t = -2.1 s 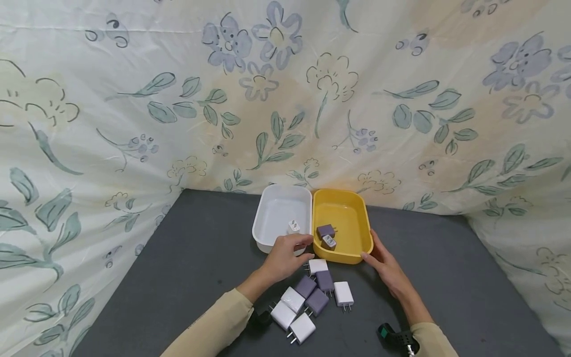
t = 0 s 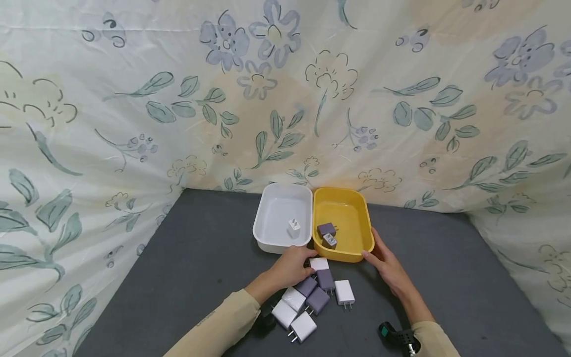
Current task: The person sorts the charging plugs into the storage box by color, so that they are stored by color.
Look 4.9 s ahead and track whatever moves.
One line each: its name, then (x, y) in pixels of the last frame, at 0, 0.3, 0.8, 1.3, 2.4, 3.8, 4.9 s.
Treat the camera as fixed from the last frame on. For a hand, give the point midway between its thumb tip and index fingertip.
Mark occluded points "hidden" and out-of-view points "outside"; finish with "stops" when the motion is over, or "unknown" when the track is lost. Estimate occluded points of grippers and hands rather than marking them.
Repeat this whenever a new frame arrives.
white charging plug: (319, 264) (319, 263) (319, 264) (318, 263) (314, 262) (307, 248) (295, 229)
left hand: (319, 264) (319, 265) (319, 266) (318, 265) (314, 262) (306, 247) (295, 229)

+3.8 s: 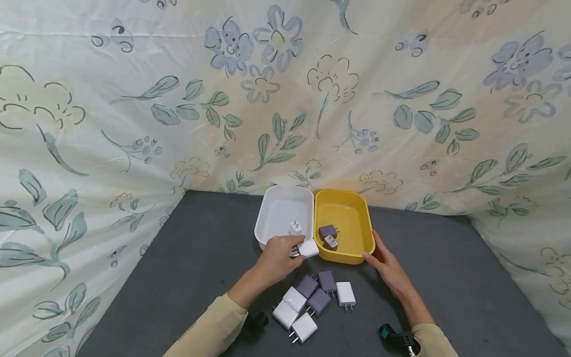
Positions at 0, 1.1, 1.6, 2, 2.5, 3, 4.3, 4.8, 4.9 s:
white charging plug: (309, 249) (297, 230) (287, 234) (290, 241) stops
purple charging plug: (307, 287) (307, 287) (307, 287) (307, 287) (307, 287) (307, 287) (305, 277) (302, 273) (302, 272)
left hand: (307, 248) (296, 230) (296, 230) (301, 237) (310, 254) (315, 271) (312, 276) (307, 273) (307, 272)

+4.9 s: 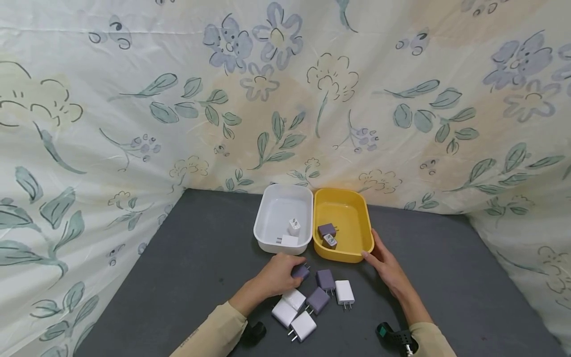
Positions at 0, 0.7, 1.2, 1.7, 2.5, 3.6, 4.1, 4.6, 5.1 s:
purple charging plug: (301, 271) (301, 268) (305, 260) (309, 251) (318, 237) (328, 226) (335, 226) (341, 224) (349, 246)
left hand: (306, 271) (307, 268) (313, 258) (317, 249) (325, 235) (335, 223) (341, 223) (346, 220) (351, 218)

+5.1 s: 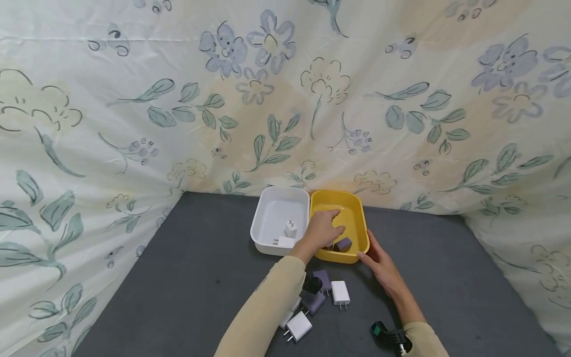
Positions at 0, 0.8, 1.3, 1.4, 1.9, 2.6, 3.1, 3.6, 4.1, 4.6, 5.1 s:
left hand: (346, 219) (333, 225) (327, 231) (326, 233) (314, 243) (310, 268) (297, 283) (292, 288) stops

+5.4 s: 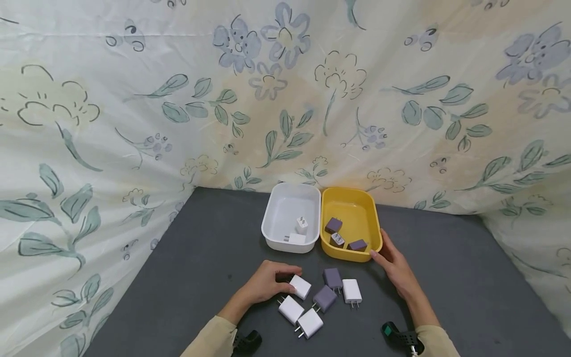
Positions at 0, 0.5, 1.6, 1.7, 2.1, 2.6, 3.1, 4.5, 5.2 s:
white charging plug: (301, 287) (301, 281) (290, 243) (290, 242) (287, 235) (283, 229) (279, 224) (279, 233) (279, 233)
left hand: (302, 282) (301, 276) (290, 241) (289, 239) (285, 233) (281, 226) (276, 221) (279, 233) (288, 262)

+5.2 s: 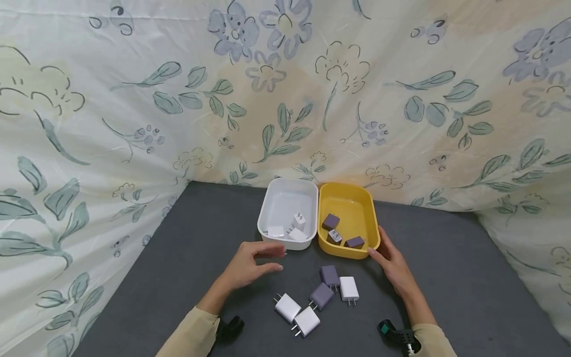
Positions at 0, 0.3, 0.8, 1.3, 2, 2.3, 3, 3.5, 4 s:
white charging plug: (287, 307) (287, 307) (289, 307) (293, 302) (295, 288) (293, 278) (282, 249) (277, 236) (274, 226)
left hand: (286, 261) (292, 282) (296, 305) (299, 302) (298, 289) (295, 278) (284, 252) (279, 238) (275, 227)

